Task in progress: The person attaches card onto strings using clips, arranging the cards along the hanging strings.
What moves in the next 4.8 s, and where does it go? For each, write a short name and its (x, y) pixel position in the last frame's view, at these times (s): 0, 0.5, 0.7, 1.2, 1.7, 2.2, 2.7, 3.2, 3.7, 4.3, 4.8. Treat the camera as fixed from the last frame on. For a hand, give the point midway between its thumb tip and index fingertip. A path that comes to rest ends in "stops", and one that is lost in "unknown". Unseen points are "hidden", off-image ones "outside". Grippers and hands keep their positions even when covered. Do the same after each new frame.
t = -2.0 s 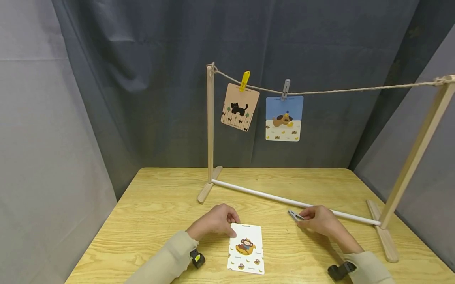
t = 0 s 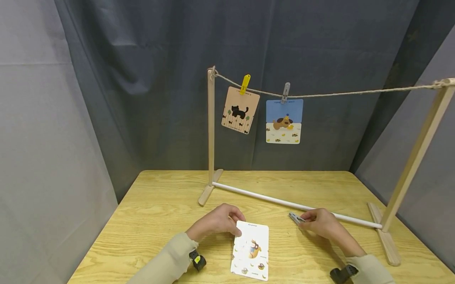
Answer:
white monkey picture card: (251, 250) (252, 246) (253, 243) (253, 238) (253, 232) (254, 229) (255, 228) (256, 225) stops
gray clothespin clip: (297, 219) (297, 219) (297, 218) (297, 217) (297, 217) (296, 214) (296, 209) (298, 204) (302, 196) (311, 188) (316, 182)
left hand: (248, 226) (251, 221) (251, 218) (251, 216) (251, 212) (252, 208) (253, 207) stops
right hand: (304, 220) (304, 219) (304, 218) (304, 218) (303, 217) (303, 215) (303, 211) (304, 206) (309, 198) (317, 192) (323, 186)

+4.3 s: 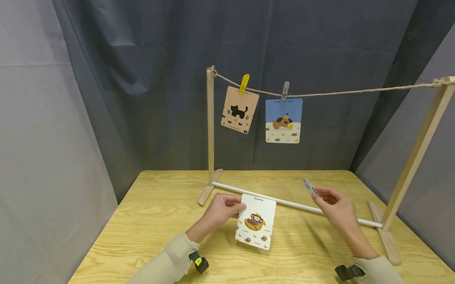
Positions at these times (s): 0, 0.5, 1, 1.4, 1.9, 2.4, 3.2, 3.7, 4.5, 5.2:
white monkey picture card: (256, 222) (257, 222) (258, 222) (260, 221) (275, 207) (289, 195) (308, 178) (314, 170) (325, 154) (331, 142)
gray clothespin clip: (311, 188) (316, 182) (325, 175) (333, 168) (346, 152) (354, 139) (359, 125) (363, 117) (367, 97) (362, 84)
left hand: (253, 203) (254, 203) (254, 203) (257, 201) (270, 187) (283, 175) (302, 157) (307, 148) (316, 135) (320, 126)
right hand: (317, 191) (323, 185) (331, 181) (337, 174) (351, 159) (359, 146) (368, 130) (373, 118) (378, 98) (375, 78)

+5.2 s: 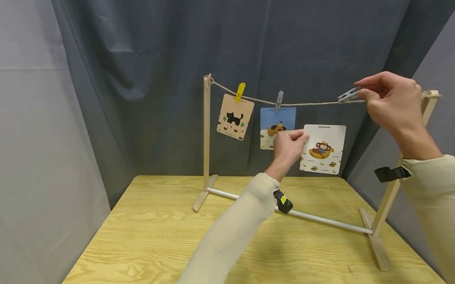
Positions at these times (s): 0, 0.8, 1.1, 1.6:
white monkey picture card: (323, 149) (330, 141) (328, 139) (326, 137)
gray clothespin clip: (352, 95) (344, 94) (340, 96) (335, 98)
left hand: (313, 133) (320, 125) (319, 123) (317, 123)
right hand: (363, 89) (354, 87) (350, 89) (344, 93)

